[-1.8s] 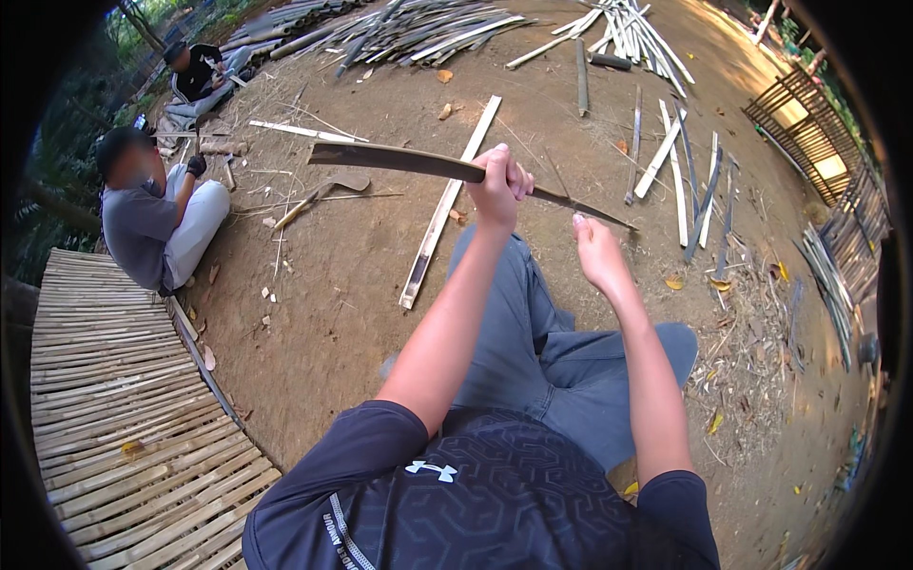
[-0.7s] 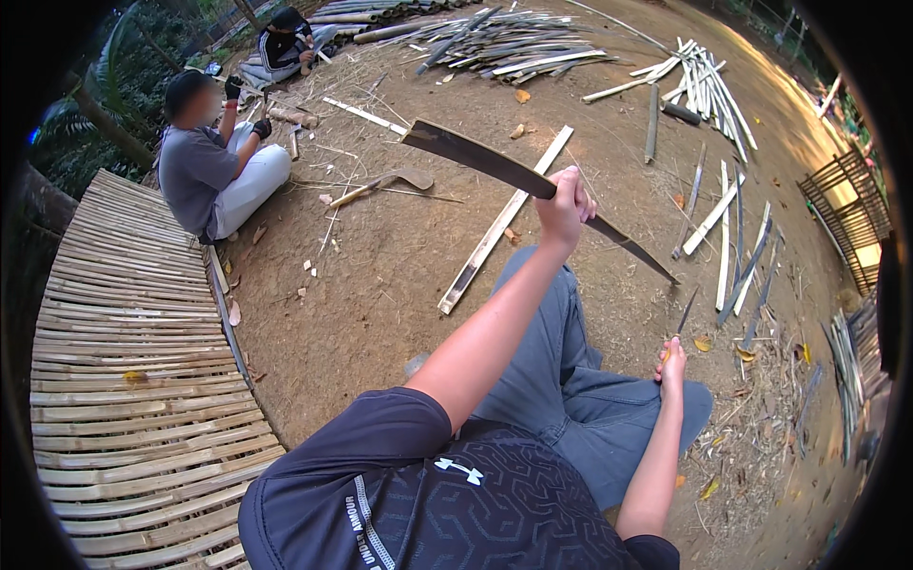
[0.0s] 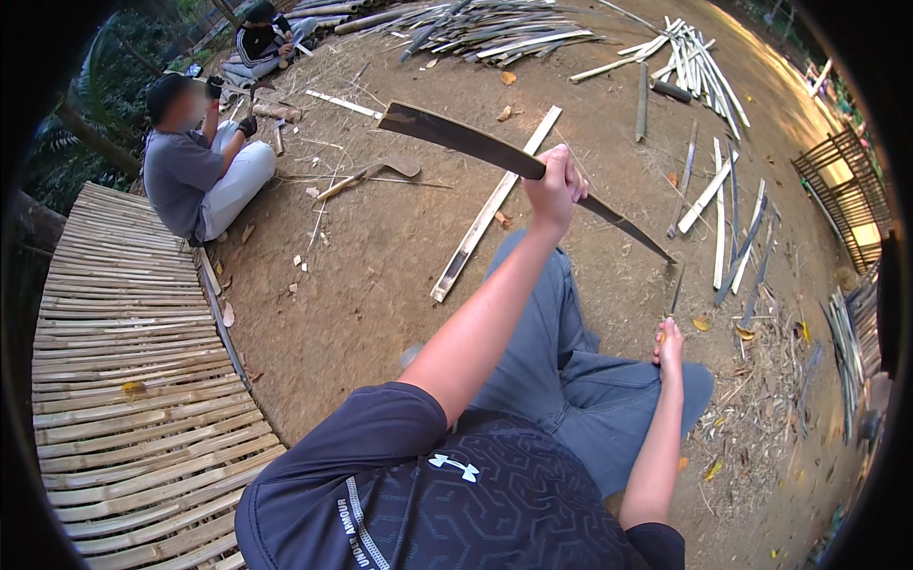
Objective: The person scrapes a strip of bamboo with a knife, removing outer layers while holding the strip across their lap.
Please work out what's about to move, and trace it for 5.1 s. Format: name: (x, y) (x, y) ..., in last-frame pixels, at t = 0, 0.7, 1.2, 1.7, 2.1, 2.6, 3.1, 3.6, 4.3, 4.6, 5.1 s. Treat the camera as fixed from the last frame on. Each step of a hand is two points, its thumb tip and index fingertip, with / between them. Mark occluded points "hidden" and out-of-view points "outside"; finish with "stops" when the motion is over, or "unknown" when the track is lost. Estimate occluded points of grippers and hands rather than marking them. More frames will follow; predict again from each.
long dark bamboo strip: (528, 167) (522, 170) (519, 171) (518, 171) (519, 172) (516, 172) (512, 168) (492, 170) (545, 181) (554, 177) (541, 181)
yellow-handled knife: (672, 308) (669, 307) (668, 306) (669, 306) (669, 305) (668, 305) (677, 312) (643, 254) (626, 256) (641, 251) (609, 232)
left hand: (560, 146)/(564, 175) (551, 148)/(557, 178) (548, 148)/(554, 177) (545, 149)/(551, 178) (547, 148)/(553, 177) (542, 149)/(547, 176) (537, 144)/(543, 171) (519, 145)/(525, 173) (497, 131)/(500, 152) (502, 127)/(502, 149) (490, 131)/(491, 152)
right hand: (670, 316)/(660, 326) (667, 317)/(658, 327) (667, 317)/(657, 327) (667, 318)/(657, 326) (667, 317)/(657, 327) (667, 318)/(657, 327) (678, 319)/(664, 323) (647, 272)/(640, 281) (629, 256)/(628, 266) (639, 247)/(636, 257) (618, 246)/(617, 259)

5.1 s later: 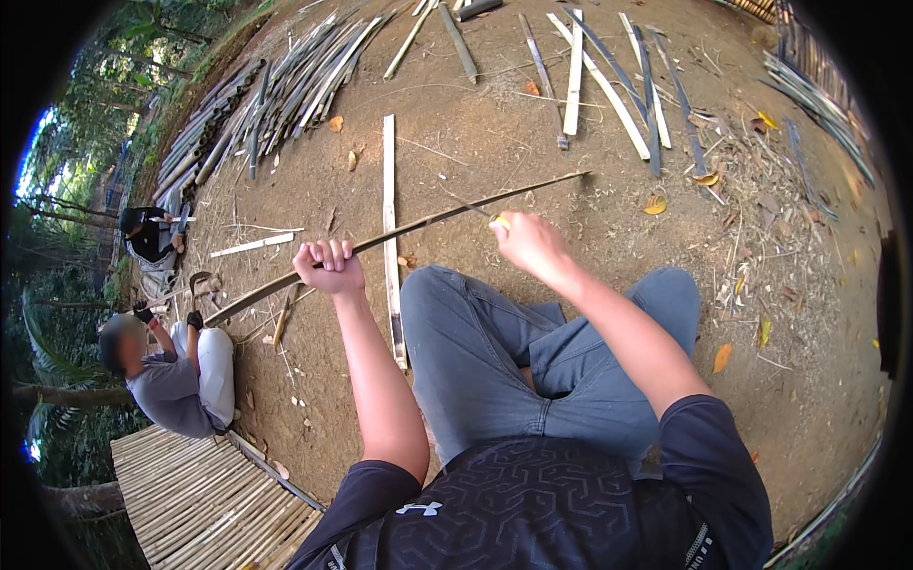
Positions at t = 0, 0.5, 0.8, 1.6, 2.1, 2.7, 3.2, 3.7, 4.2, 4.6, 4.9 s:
long dark bamboo strip: (377, 241) (385, 216) (379, 216) (402, 195) (375, 199) (323, 249) (312, 229) (352, 230) (369, 186) (387, 208) (367, 265)
yellow-handled knife: (488, 215) (577, 198) (570, 202) (591, 179) (601, 167) (624, 183) (636, 219) (612, 221) (626, 227) (613, 231) (555, 233)
left hand: (302, 243)/(316, 260) (302, 222)/(315, 241) (292, 217)/(305, 229) (288, 200)/(302, 215) (309, 186)/(324, 203) (325, 220)/(343, 234) (311, 189)/(340, 207) (243, 191)/(294, 219) (382, 170)/(396, 153) (408, 179)/(429, 208) (387, 228)/(399, 254)
right hand: (504, 222)/(516, 232) (573, 208)/(575, 220) (571, 201)/(575, 206) (587, 181)/(596, 187) (606, 176)/(618, 187) (627, 195)/(634, 210) (644, 225)/(630, 241) (620, 232)/(612, 244) (625, 235)/(617, 243) (615, 242)/(610, 249) (567, 247)/(572, 264)

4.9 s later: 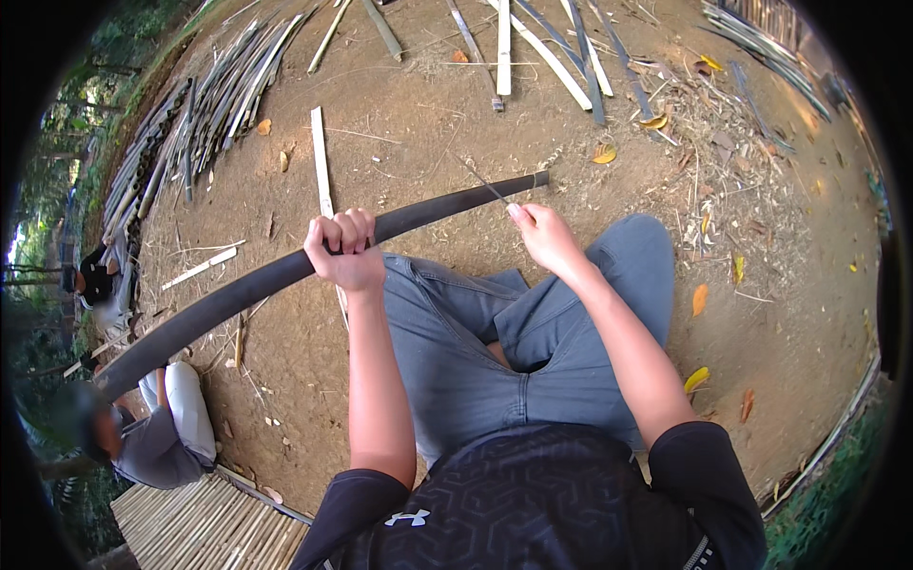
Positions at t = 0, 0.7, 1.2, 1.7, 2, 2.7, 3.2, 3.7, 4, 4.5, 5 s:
long dark bamboo strip: (300, 265) (289, 220) (291, 224) (305, 196) (307, 201) (332, 261) (409, 350) (453, 369) (430, 338) (378, 306) (331, 274)
yellow-handled knife: (501, 197) (506, 179) (506, 182) (530, 157) (529, 166) (533, 196) (528, 234) (551, 235) (547, 209) (518, 207) (521, 213)
left hand: (314, 220)/(333, 246) (307, 180)/(324, 209) (310, 184)/(327, 211) (337, 148)/(349, 183) (338, 152)/(352, 188) (382, 205)/(393, 235) (447, 297)/(450, 316) (498, 319)/(491, 333) (473, 286)/(470, 306) (409, 252)/(421, 277) (354, 220)/(375, 248)
right hand: (515, 209)/(524, 226) (517, 202)/(527, 191) (523, 196)/(528, 188) (557, 145)/(563, 151) (554, 150)/(554, 149) (554, 222)/(552, 212) (549, 248)/(556, 240) (567, 238)/(577, 250) (556, 220)/(563, 233) (524, 205)/(538, 219) (541, 220)/(549, 232)

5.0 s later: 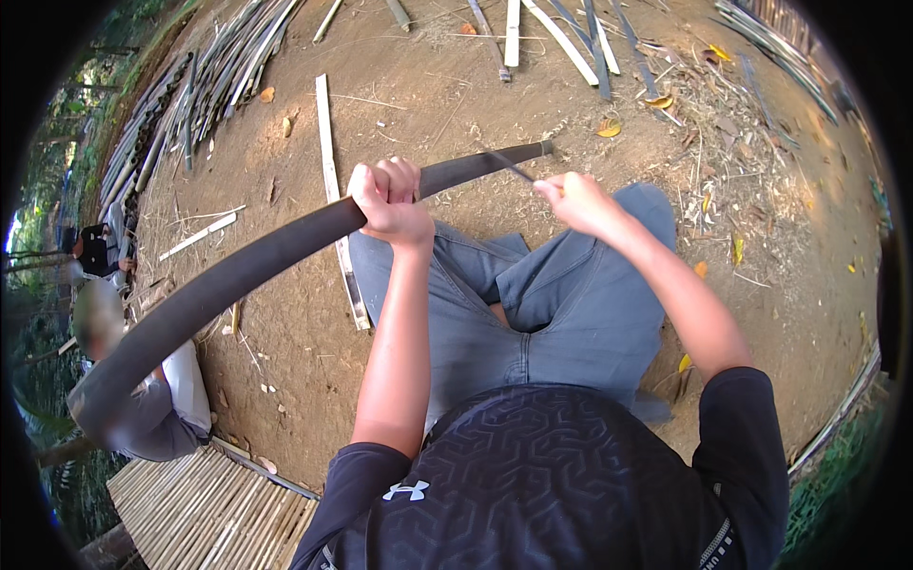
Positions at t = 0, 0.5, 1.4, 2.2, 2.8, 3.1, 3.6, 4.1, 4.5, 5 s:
long dark bamboo strip: (337, 221) (316, 168) (357, 206) (366, 227) (361, 222) (364, 223) (359, 215) stops
yellow-handled knife: (525, 177) (571, 153) (552, 157) (514, 173) (519, 176) (520, 172) (529, 164) (540, 162) (553, 165) (534, 159)
left hand: (364, 168)/(383, 197) (355, 124)/(373, 154) (435, 174)/(421, 167) (441, 189)/(431, 193) (430, 185)/(421, 192) (430, 188)/(418, 194) (422, 180)/(411, 188) stops
right hand: (545, 184)/(552, 197) (573, 156)/(562, 170) (555, 173)/(553, 187) (518, 186)/(524, 194) (522, 188)/(530, 196) (528, 184)/(535, 191) (533, 172)/(544, 182) (547, 173)/(556, 182) (548, 165)/(557, 181) (546, 165)/(557, 172)

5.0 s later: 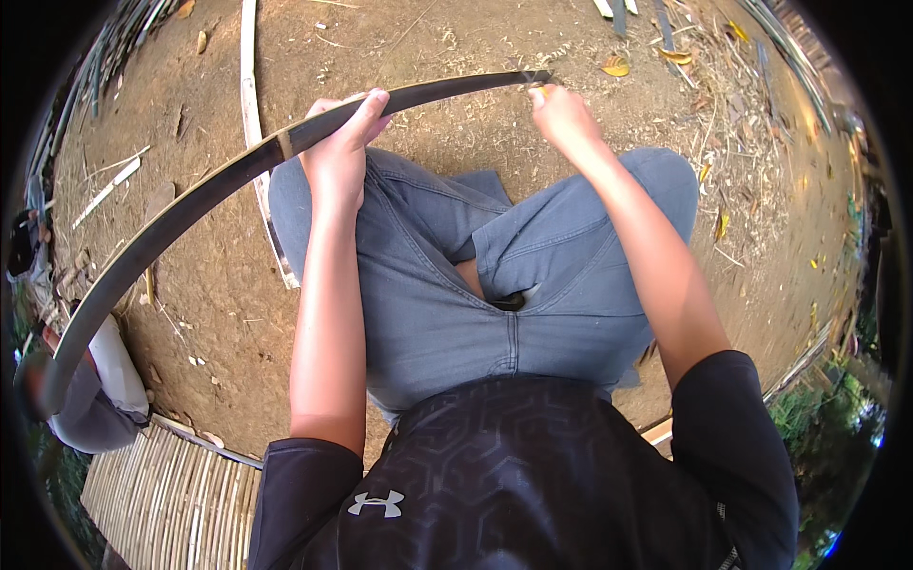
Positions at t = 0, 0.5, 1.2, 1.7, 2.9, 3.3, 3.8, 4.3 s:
long dark bamboo strip: (282, 145) (290, 158) (291, 146) (291, 140) (286, 139) (268, 164) (263, 171) (268, 161)
yellow-handled knife: (532, 83) (551, 86) (541, 84) (555, 84) (581, 67) (544, 61) (545, 79) (589, 48)
left hand: (383, 90)/(366, 98) (402, 106)/(380, 114) (386, 90)/(367, 104) (383, 90)/(367, 103) (381, 86)/(365, 92) (347, 83)/(337, 92) (335, 88)/(321, 100) (341, 85)/(325, 97)
right hand: (549, 93)/(557, 104) (562, 94)/(571, 105) (553, 92)/(562, 102) (553, 91)/(560, 98) (575, 78)/(579, 93) (552, 74)/(558, 84) (548, 78)/(558, 89) (588, 57)/(587, 78)

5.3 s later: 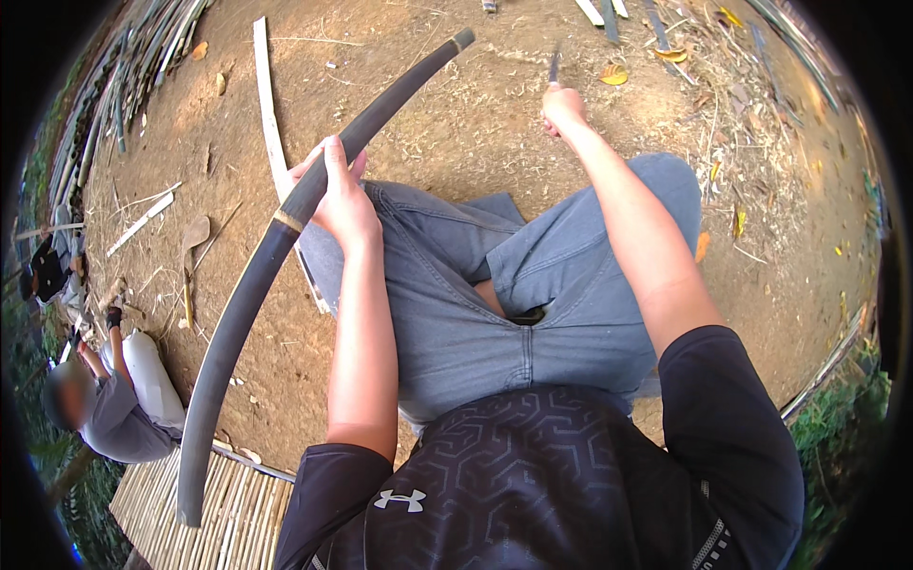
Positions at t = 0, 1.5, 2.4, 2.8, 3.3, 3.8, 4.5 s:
yellow-handled knife: (553, 76) (595, 85) (509, 98) (518, 95) (496, 88) (495, 99) (526, 108)
right hand: (551, 83)/(547, 108) (602, 84)/(593, 87) (512, 97)/(510, 116) (522, 95)/(515, 112) (506, 86)/(493, 105) (503, 97)/(493, 116) (538, 111)/(538, 129)

